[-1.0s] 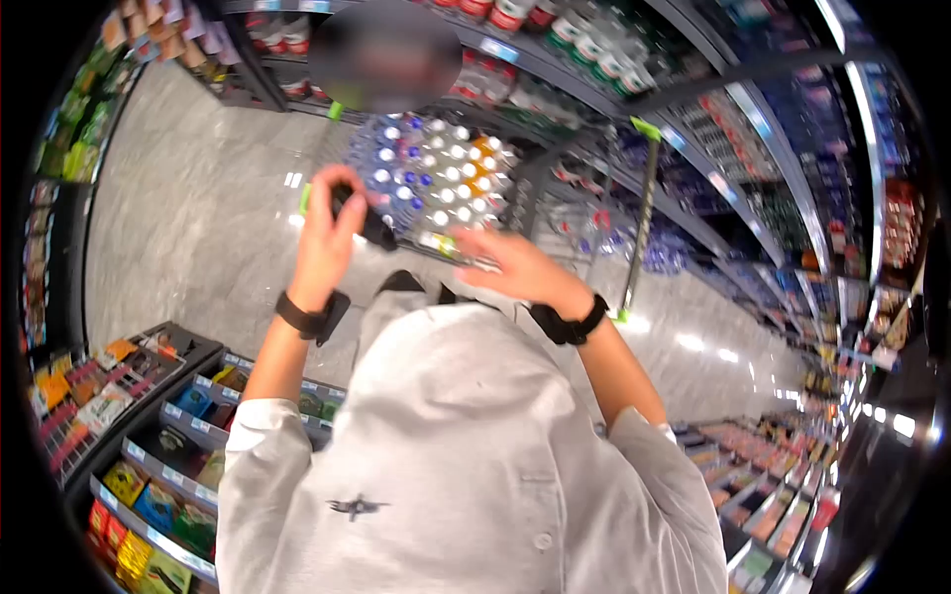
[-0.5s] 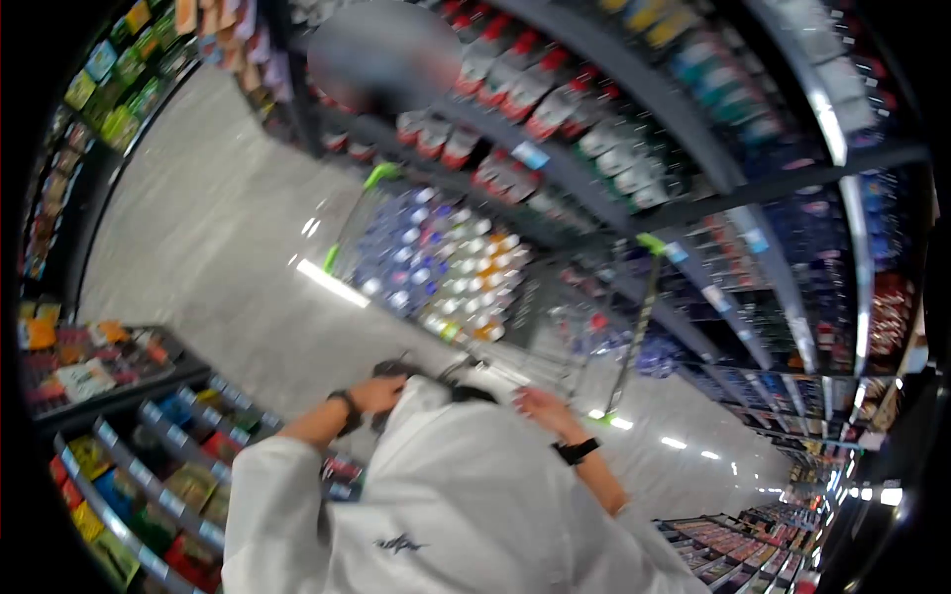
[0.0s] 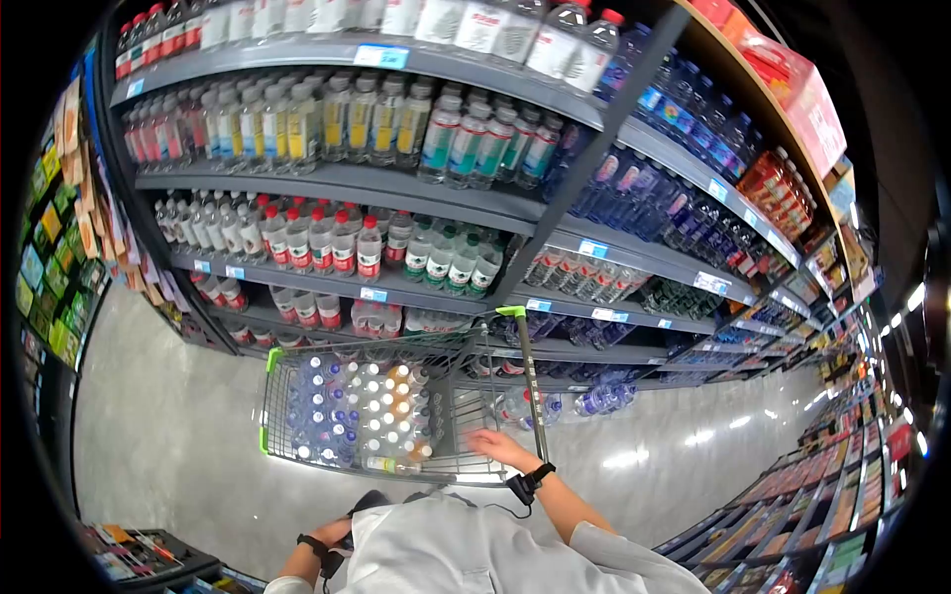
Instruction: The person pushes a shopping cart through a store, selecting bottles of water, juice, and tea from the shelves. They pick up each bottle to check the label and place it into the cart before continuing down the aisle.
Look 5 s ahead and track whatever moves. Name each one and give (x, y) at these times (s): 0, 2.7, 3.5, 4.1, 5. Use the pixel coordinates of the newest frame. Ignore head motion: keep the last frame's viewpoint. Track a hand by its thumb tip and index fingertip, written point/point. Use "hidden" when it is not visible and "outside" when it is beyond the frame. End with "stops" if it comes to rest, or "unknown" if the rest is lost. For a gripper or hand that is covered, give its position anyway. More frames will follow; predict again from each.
wire shopping cart with green corners: (409, 404) (496, 467) (522, 459) stops
clear bottle with teal label: hidden hidden hidden (420, 484) (471, 344)
left hand: (366, 517)/(372, 518) (427, 534)/(420, 524) (355, 527)/(352, 523) (397, 482)/(399, 485) (475, 349)/(484, 351)
right hand: (471, 439)/(463, 432) (625, 515)/(629, 511) (509, 486)/(510, 474) (422, 493)/(432, 482) (479, 393)/(482, 372)

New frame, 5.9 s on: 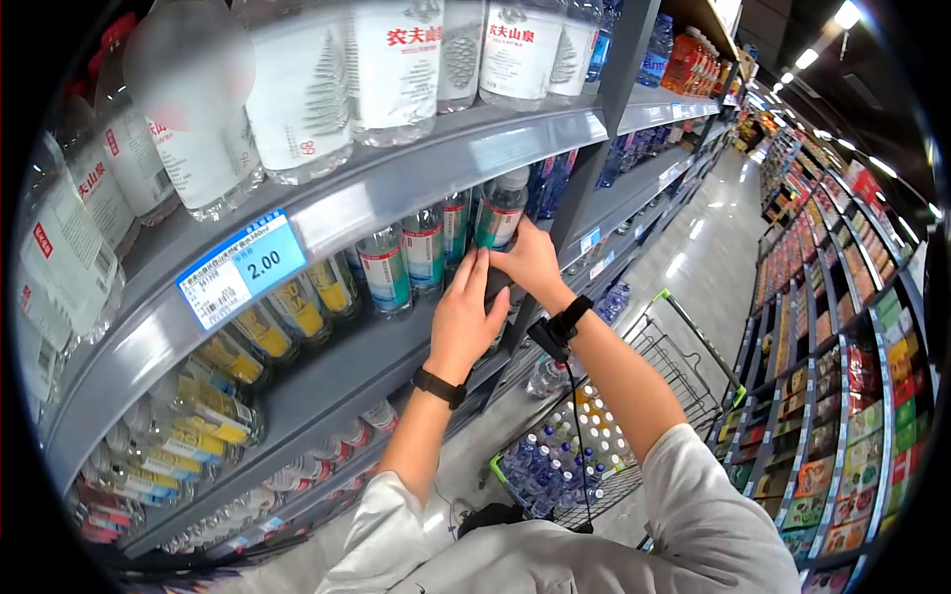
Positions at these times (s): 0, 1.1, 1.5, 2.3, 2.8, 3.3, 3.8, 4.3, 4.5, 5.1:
wire shopping cart with green corners: (612, 423) (612, 423) (626, 414) (658, 397) (669, 360) (657, 320) stops
clear bottle with teal label: (501, 211) hidden hidden hidden hidden hidden hidden (477, 220) stops
blue Ganten water bottle with white cap: (557, 491) (557, 491) (557, 491) (557, 491) (557, 491) (596, 429) (631, 403) (645, 281) (630, 262) (602, 178)
left hand: (504, 287)/(483, 245) (526, 354)/(529, 339) (573, 491)/(570, 489) (582, 495)/(571, 493) (593, 472)/(589, 463) (593, 461)/(590, 457) (562, 399)/(559, 393) (637, 318)/(626, 294) (622, 294)/(606, 266) (567, 250)/(562, 230)
right hand: (485, 245)/(505, 217) (667, 396)/(667, 383) (726, 388)/(734, 375) (740, 385)/(748, 368) (635, 430)/(634, 421) (603, 409)/(608, 402) (632, 399)/(634, 395) (682, 255)/(680, 243) (627, 275)/(627, 252) (580, 202)/(579, 175)

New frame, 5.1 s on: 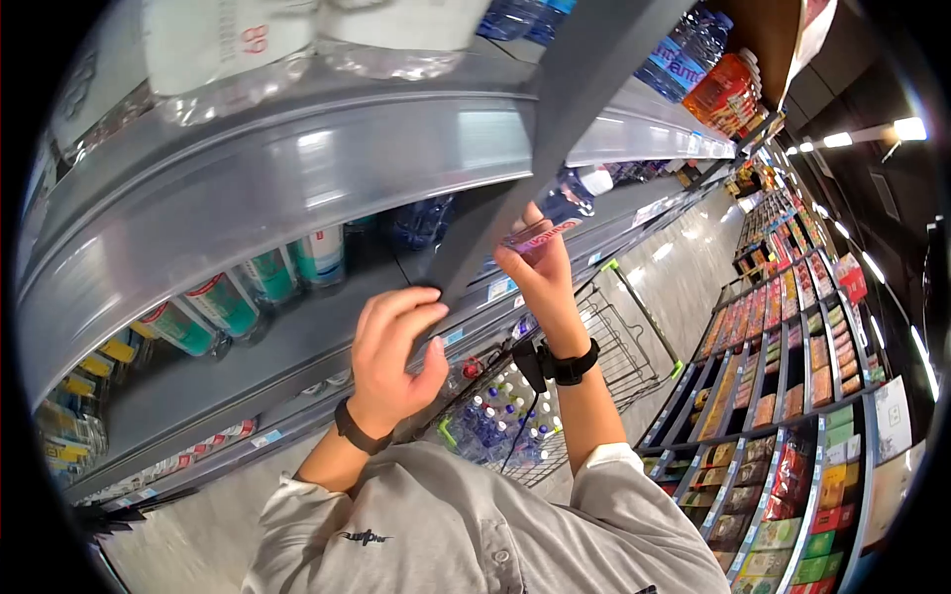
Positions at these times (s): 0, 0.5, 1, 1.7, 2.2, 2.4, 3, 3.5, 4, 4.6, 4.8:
blue Ganten water bottle with white cap: (542, 220) (443, 215) (477, 213) stops
blue Ganten water bottle with white cap: (486, 443) (486, 443) (486, 443) (486, 443) (498, 443) (538, 440) (622, 355) (551, 205) (524, 188) (523, 210) (523, 210)
left hand: (435, 333)/(436, 300) (453, 302)/(428, 237) (449, 387)/(457, 374) (491, 446)/(484, 444) (492, 452)/(483, 443) (524, 456)/(520, 432) (605, 378)/(603, 349) (531, 302)/(512, 253) (527, 310)/(519, 268) (519, 428)/(519, 422) (520, 457)/(516, 453)
right hand: (496, 246)/(514, 199) (460, 242)/(479, 197) (585, 355)/(579, 348) (512, 446)/(514, 437) (507, 441)/(511, 430) (570, 432)/(569, 418) (618, 383)/(611, 355) (533, 249)/(545, 214) (525, 244)/(532, 200) (545, 440)/(545, 437) (534, 453)/(534, 450)

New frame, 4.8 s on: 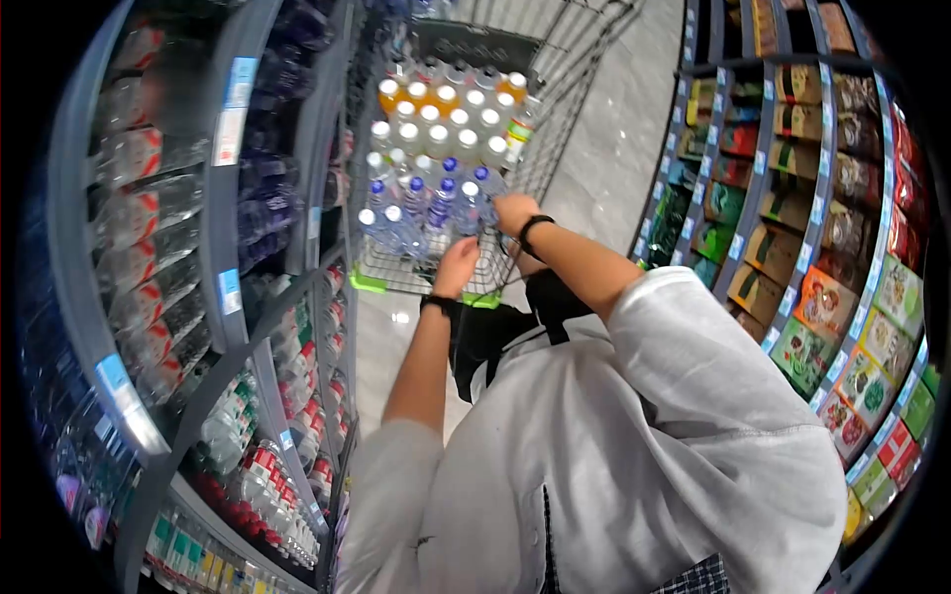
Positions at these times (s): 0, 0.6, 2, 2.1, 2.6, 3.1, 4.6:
blue Ganten water bottle with white cap: (493, 220) (485, 253) hidden hidden hidden hidden hidden
left hand: (473, 245)/(472, 235) (485, 278)/(468, 244) (114, 458)/(81, 464) (115, 450)/(81, 453) (160, 409)/(127, 398) (375, 310)/(373, 290) (134, 446)/(84, 449)
right hand: (499, 211)/(499, 205) (503, 253)/(491, 223) unknown

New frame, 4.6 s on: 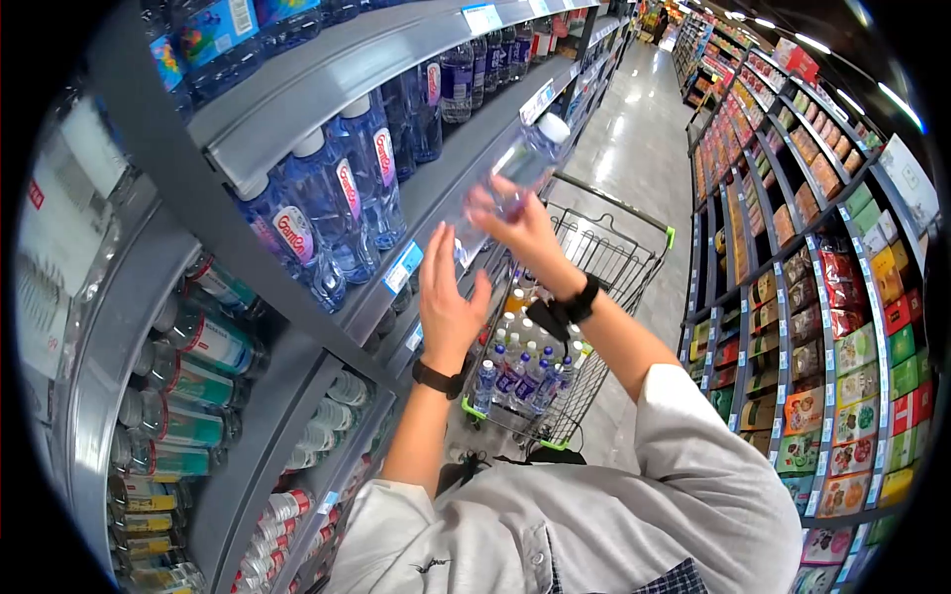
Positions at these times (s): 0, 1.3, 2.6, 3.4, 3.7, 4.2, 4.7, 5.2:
blue Ganten water bottle with white cap: (508, 181) (402, 146) stops
blue Ganten water bottle with white cap: (484, 386) (491, 380) (535, 293) (438, 117) (430, 121) hidden hidden hidden
left hand: (477, 267)/(451, 224) (483, 388)/(483, 382) (579, 322)/(545, 312) (472, 209)/(436, 173) (467, 214)/(441, 179) (527, 372)/(524, 364) (557, 388)/(542, 386) (557, 384)/(530, 364)
right hand: (475, 215)/(485, 180) (492, 389)/(493, 381) (583, 303)/(559, 270) (430, 149)/(428, 124) (425, 162)/(421, 132) (554, 329)/(552, 331) (553, 381)/(554, 371) (568, 359)/(561, 347)

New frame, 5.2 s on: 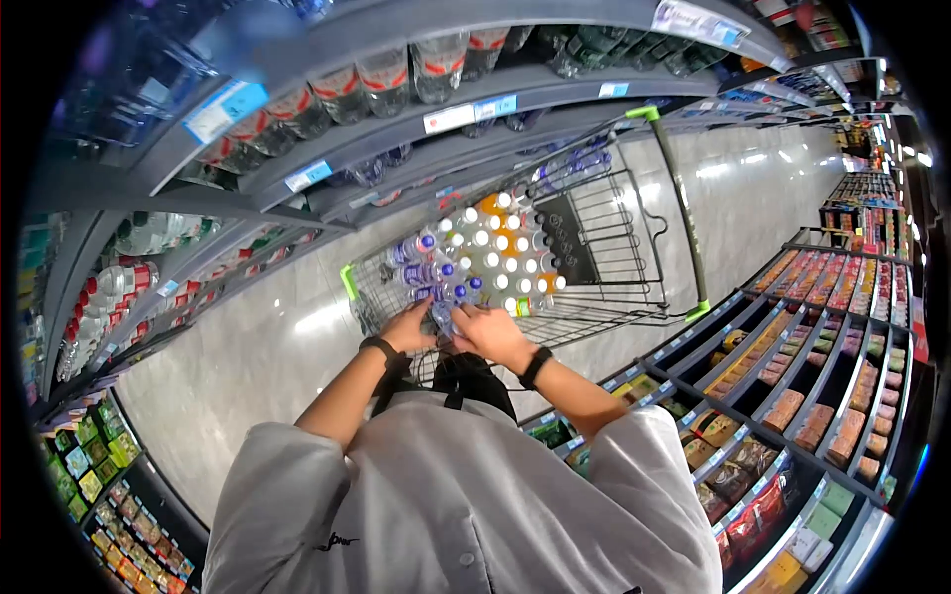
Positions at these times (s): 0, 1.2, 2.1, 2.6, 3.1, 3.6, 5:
wire shopping cart with green corners: (520, 252) (520, 252) (520, 252) (527, 265) (505, 299) (480, 337) (521, 351)
blue Ganten water bottle with white cap: (443, 319) hidden outside stops
left hand: (434, 337)/(431, 290) (453, 48)/outside (357, 324)/(361, 292) (360, 387)/(360, 372) (350, 417)/(349, 407) (370, 407)/(360, 382) (458, 438)/(448, 430)
right hand: (456, 333)/(460, 314) outside (679, 203)/(690, 190) (681, 257)/(691, 261) (668, 337)/(677, 334) (610, 447)/(619, 449) (652, 443)/(660, 442)

